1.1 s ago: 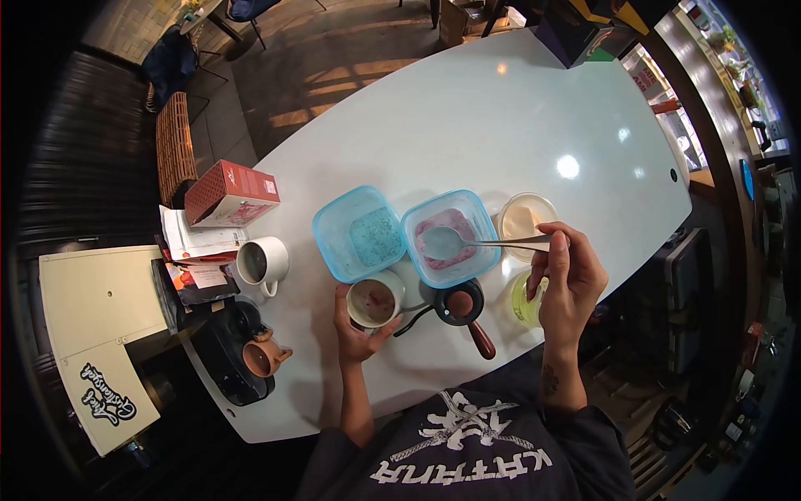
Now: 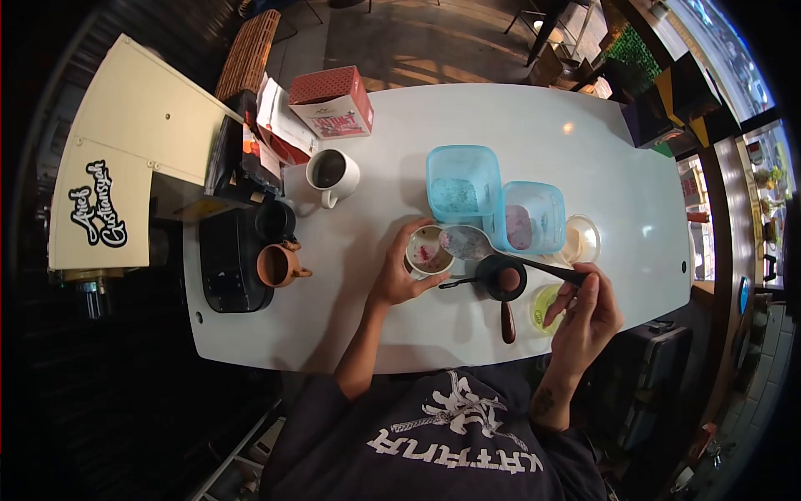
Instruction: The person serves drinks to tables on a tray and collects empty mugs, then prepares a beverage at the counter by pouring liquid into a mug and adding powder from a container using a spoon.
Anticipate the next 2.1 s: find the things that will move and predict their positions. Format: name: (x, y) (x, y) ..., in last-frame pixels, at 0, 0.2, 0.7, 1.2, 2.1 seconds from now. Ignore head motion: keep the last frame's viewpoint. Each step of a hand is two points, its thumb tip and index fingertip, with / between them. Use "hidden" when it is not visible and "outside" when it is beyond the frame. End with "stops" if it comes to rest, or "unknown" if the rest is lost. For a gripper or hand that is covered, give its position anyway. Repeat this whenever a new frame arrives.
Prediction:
metal spoon: (513, 258) (488, 259) (487, 255) (588, 243) (548, 240)
right hand: (595, 277)/(575, 266) (547, 280)/(536, 270) (538, 288)/(532, 277) (650, 291)/(639, 274) (572, 266)/(580, 246)

